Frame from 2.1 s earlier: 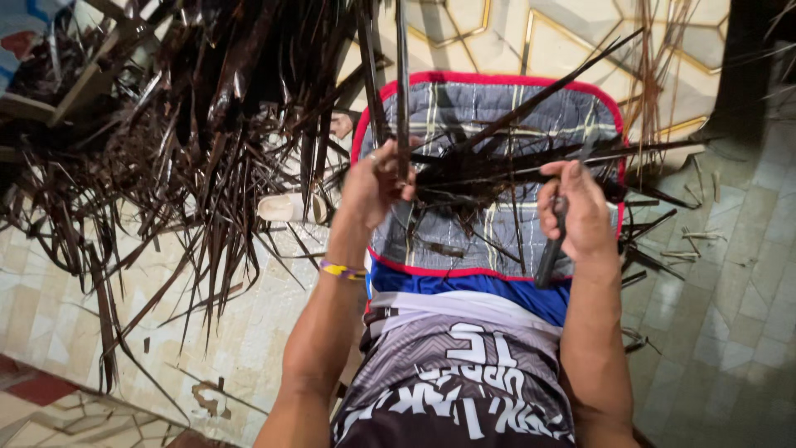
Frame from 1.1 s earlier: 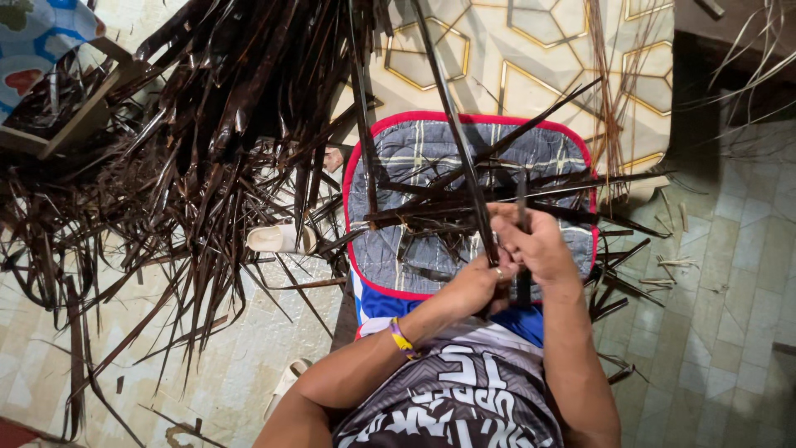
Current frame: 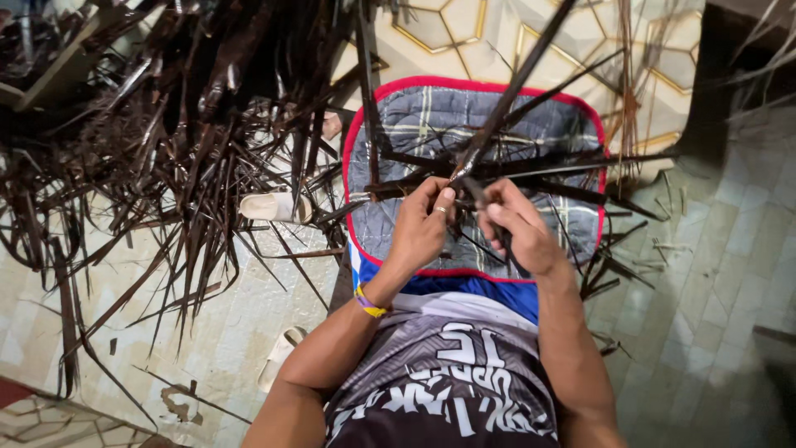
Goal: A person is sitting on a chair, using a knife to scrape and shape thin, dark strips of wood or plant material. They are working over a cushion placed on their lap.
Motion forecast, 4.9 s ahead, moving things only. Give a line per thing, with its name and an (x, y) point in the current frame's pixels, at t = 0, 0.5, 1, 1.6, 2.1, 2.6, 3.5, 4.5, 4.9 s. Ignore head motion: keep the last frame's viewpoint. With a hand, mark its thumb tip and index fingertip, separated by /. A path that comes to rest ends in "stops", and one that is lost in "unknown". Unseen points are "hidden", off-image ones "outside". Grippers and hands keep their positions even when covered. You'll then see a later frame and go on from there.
knife with a dark handle: (488, 218) (499, 235) (497, 228) (484, 205) (504, 193) (487, 195) (484, 173) (524, 222) (530, 222)
long thin dark palm leaf strip: (507, 100) (578, 117) (557, 105) (523, 113) (529, 128) (517, 144) (524, 151) (515, 170) (503, 177)
left hand: (448, 189)/(460, 193) (469, 203)/(472, 219) (470, 206)/(470, 221) (452, 210)/(465, 192) (417, 225)/(436, 211) (455, 176)/(459, 170) (464, 194)/(445, 153) (464, 201)/(453, 164) (464, 196)/(462, 199)
right hand: (492, 206)/(480, 204) (487, 217)/(474, 203) (487, 214)/(481, 195) (484, 201)/(481, 169) (501, 180)/(502, 154) (485, 183)/(489, 170) (483, 181)/(485, 173) (531, 177)/(533, 169) (544, 177)/(544, 166)

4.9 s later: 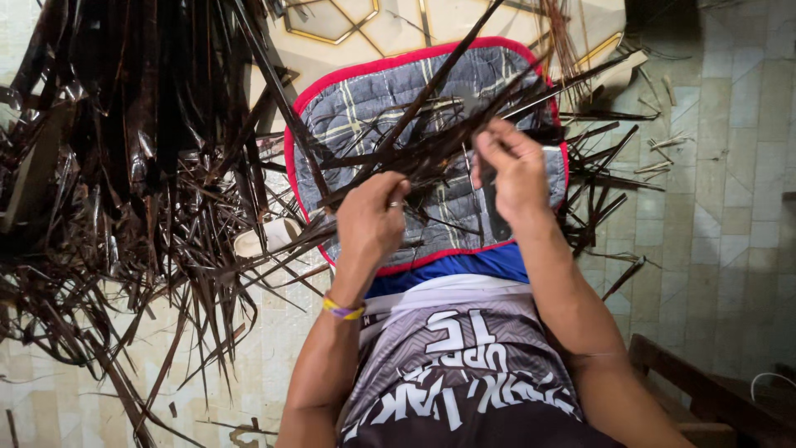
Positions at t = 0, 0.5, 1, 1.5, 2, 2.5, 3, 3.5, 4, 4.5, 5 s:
knife with a dark handle: (486, 184) (467, 176) (501, 181) (520, 170) (507, 186) (470, 182) (415, 199) (427, 200) (441, 213) (439, 210) (452, 196)
long thin dark palm leaf strip: (442, 149) (428, 162) (387, 161) (403, 157) (389, 167) (422, 163) (452, 131) (461, 133) (475, 133) (458, 137) (444, 136)
left hand: (408, 183)/(409, 186) (416, 174)/(414, 174) (284, 231)/(279, 235) (297, 246)/(263, 235) (275, 273)/(245, 259) (343, 211)/(354, 209) (400, 194)/(403, 208) (402, 210)/(405, 193) (410, 202)/(414, 200) (405, 198)/(417, 208) (397, 209)/(413, 225)
right hand: (485, 134)/(481, 123) (426, 166)/(425, 157) (506, 110)/(498, 114) (552, 98)/(541, 102) (517, 112)/(513, 124) (456, 148)/(451, 154) (414, 196)/(405, 166) (427, 191)/(412, 174) (429, 192)/(413, 176) (428, 194)/(418, 183) (444, 178)/(428, 164)

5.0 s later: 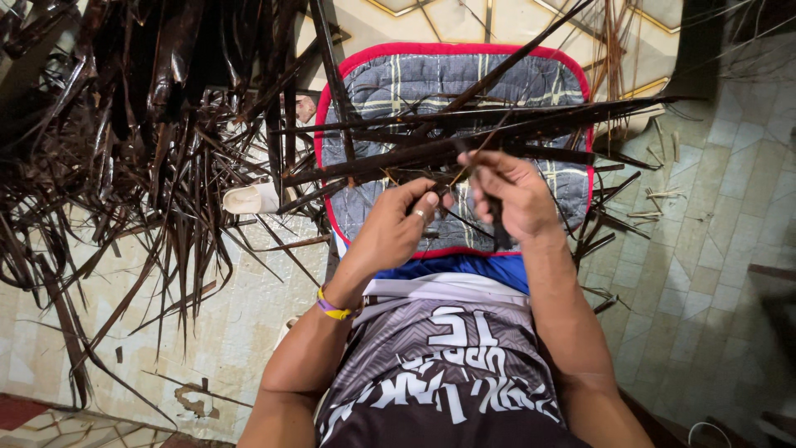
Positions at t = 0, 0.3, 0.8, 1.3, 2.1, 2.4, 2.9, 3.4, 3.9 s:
knife with a dark handle: (485, 193) (501, 194) (495, 202) (509, 185) (497, 195) (498, 189) (479, 191) (477, 196) (501, 187)
long thin dark palm leaf strip: (498, 131) (494, 148) (498, 143) (506, 151) (524, 146) (519, 145) (517, 127) (520, 137) (509, 147)
left hand: (435, 192)/(446, 212) (425, 204)/(440, 204) (431, 194)/(445, 189) (419, 203)/(433, 200) (427, 193)/(432, 194) (411, 197)/(416, 198) (440, 180)/(443, 191) (436, 185)/(438, 198) (413, 205)/(411, 213)
right hand: (482, 173)/(469, 156) (499, 162)/(487, 138) (488, 172)/(470, 145) (513, 162)/(502, 136) (496, 173)/(481, 149) (500, 163)/(484, 142) (481, 173)/(473, 151) (477, 179)/(471, 153) (505, 167)/(500, 139)

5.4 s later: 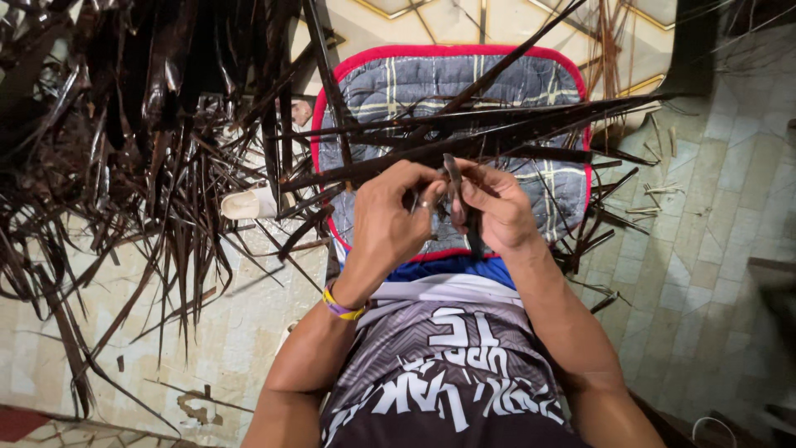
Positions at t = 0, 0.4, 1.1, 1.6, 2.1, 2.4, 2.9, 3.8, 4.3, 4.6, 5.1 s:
knife with a dark handle: (463, 202) (501, 185) (449, 210) (472, 202) (461, 213) (476, 206) (483, 195) (453, 214) (464, 220) (463, 216) (454, 218)
long thin dark palm leaf strip: (510, 152) (501, 153) (506, 149) (506, 148) (504, 156) (504, 160) (505, 157) (508, 168) (508, 169) (510, 170) (515, 169)
left hand: (442, 184)/(443, 184) (415, 201)/(419, 201) (423, 191)/(425, 192) (429, 197)/(430, 197) (424, 202)/(427, 203) (428, 207)/(430, 211) (428, 201)/(434, 196) (437, 201)/(441, 214) (445, 202)/(452, 210) (444, 202)/(449, 209) (443, 204)/(442, 225)
right hand: (465, 189)/(453, 163) (506, 164)/(496, 140) (447, 198)/(434, 166) (471, 186)/(462, 163) (464, 199)/(444, 169) (476, 190)/(472, 166) (483, 178)/(471, 160) (451, 211)/(431, 182) (459, 206)/(450, 183) (462, 209)/(458, 191) (455, 213)/(454, 198)

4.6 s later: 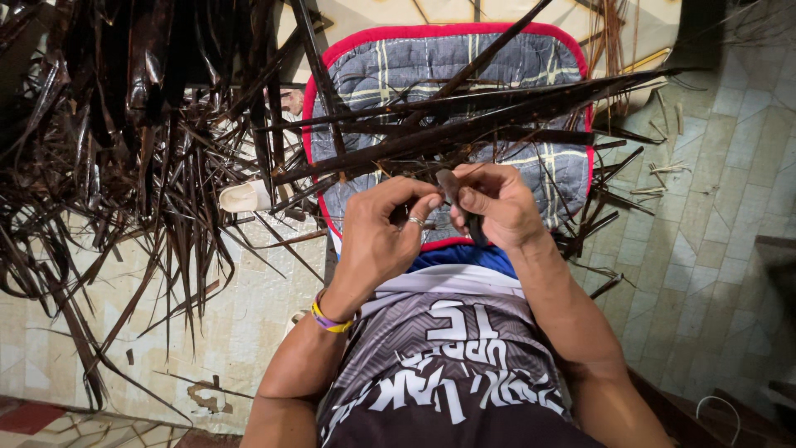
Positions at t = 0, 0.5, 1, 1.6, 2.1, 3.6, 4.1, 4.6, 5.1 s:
knife with a dark handle: (460, 204) (451, 207) (470, 196) (450, 195) (467, 198) (471, 200) (469, 199) (509, 175) (525, 188)
long thin dark palm leaf strip: (507, 156) (512, 155) (509, 153) (501, 149) (504, 153) (502, 156) (503, 158) (501, 145) (492, 139)
left hand: (438, 192)/(443, 199) (437, 194)/(437, 215) (431, 199)/(437, 212) (431, 182)/(438, 192) (431, 190)/(434, 200) (429, 195)/(432, 205) (426, 197)/(432, 207) (411, 204)/(414, 208) (392, 196)/(398, 195)
right hand: (459, 197)/(454, 179) (451, 202)/(450, 186) (469, 184)/(465, 175) (451, 191)/(443, 158) (467, 184)/(456, 154) (475, 190)/(464, 166) (470, 190)/(462, 172) (512, 151)/(498, 132) (549, 118)/(531, 89)

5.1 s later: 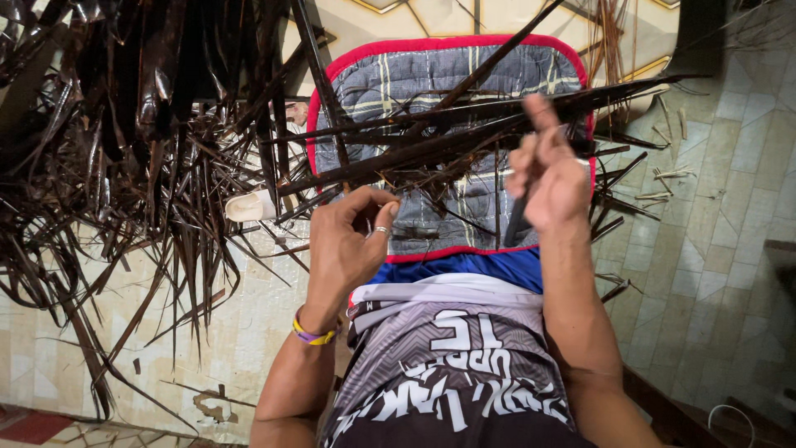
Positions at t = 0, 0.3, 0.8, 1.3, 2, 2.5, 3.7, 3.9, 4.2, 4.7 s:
knife with a dark handle: (525, 197) (462, 210) (456, 206) (465, 205) (457, 218) (512, 183) (501, 180) (526, 177) (519, 178) (473, 186)
long thin dark palm leaf strip: (491, 149) (495, 165) (495, 160) (500, 164) (504, 175) (497, 159) (491, 154) (493, 147) (467, 140) (480, 154)
left hand: (393, 207)/(399, 205) (409, 207)/(419, 209) (424, 202)/(432, 207) (434, 201)/(440, 211) (436, 212)/(439, 228) (423, 214)/(430, 220) (425, 207)/(432, 210) (412, 202)/(418, 204) (382, 192)/(388, 195) (412, 205)/(416, 211)
right hand: (548, 128)/(529, 100) (461, 201)/(449, 179) (457, 197)/(448, 172) (468, 199)/(458, 174) (458, 215)/(447, 195) (514, 165)/(502, 145) (501, 158)/(490, 142) (530, 141)/(516, 130) (523, 150)/(507, 139) (473, 173)/(464, 143)

